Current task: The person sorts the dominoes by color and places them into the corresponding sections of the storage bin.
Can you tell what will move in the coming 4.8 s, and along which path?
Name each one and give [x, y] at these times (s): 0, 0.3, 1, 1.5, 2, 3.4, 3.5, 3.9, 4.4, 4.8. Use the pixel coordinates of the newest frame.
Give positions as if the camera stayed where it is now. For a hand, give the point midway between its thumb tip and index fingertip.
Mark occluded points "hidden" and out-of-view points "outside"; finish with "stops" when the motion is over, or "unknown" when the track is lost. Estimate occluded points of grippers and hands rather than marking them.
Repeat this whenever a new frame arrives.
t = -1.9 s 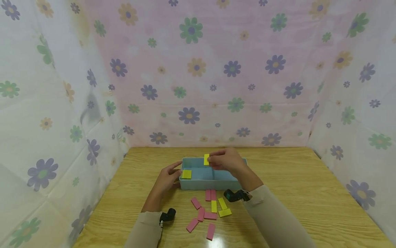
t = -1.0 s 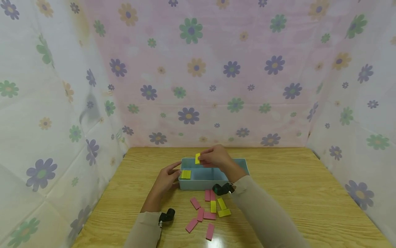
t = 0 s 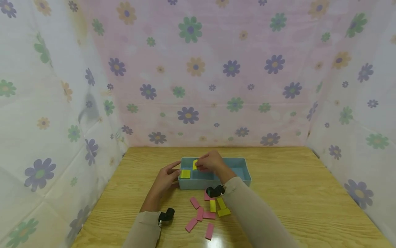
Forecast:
yellow domino: [195, 165] [194, 165] [194, 167] [194, 167] [195, 176] [195, 174] stops

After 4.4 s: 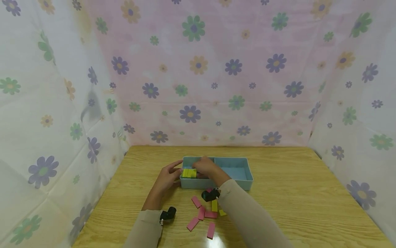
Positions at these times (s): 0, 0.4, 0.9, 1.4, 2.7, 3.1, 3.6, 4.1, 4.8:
right hand: [197, 166] [197, 163] [205, 163] [221, 178] [225, 203] stops

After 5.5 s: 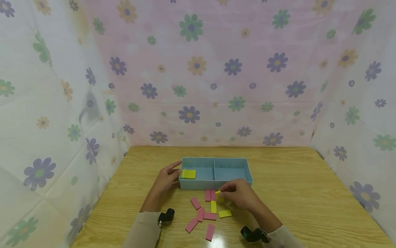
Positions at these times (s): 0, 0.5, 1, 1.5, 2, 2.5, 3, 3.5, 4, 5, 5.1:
yellow domino: [220, 196] [218, 186] [214, 175] [211, 167] [206, 164] [202, 165] [201, 167] [201, 168] [201, 176] [200, 175] [198, 174]
right hand: [223, 194] [222, 183] [219, 172] [216, 164] [211, 161] [207, 163] [206, 165] [205, 167] [206, 167] [200, 157] [200, 158]

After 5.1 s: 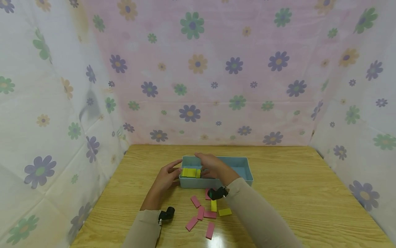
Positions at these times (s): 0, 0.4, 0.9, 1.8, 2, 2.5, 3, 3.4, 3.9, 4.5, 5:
right hand: [200, 157] [200, 157] [199, 158] [214, 174] [218, 180] [226, 189] [228, 194] [225, 204] [227, 210] stops

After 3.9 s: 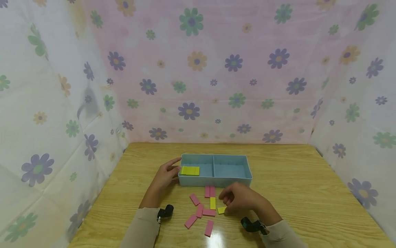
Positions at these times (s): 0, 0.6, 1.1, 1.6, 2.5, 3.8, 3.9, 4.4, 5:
yellow domino: [223, 210] [223, 208] [222, 207] [222, 205] [223, 204] [215, 175] [214, 173] [212, 166] [208, 163]
right hand: [226, 208] [226, 207] [226, 208] [226, 207] [226, 203] [220, 174] [219, 172] [217, 165] [213, 162]

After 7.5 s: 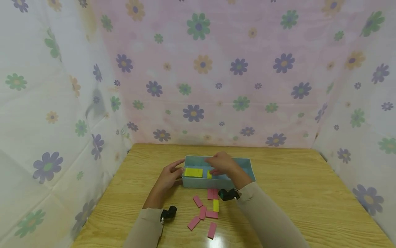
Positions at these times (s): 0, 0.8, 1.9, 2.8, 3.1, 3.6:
right hand: [210, 162] [200, 158] [201, 159] [215, 166] [222, 174] [227, 183]

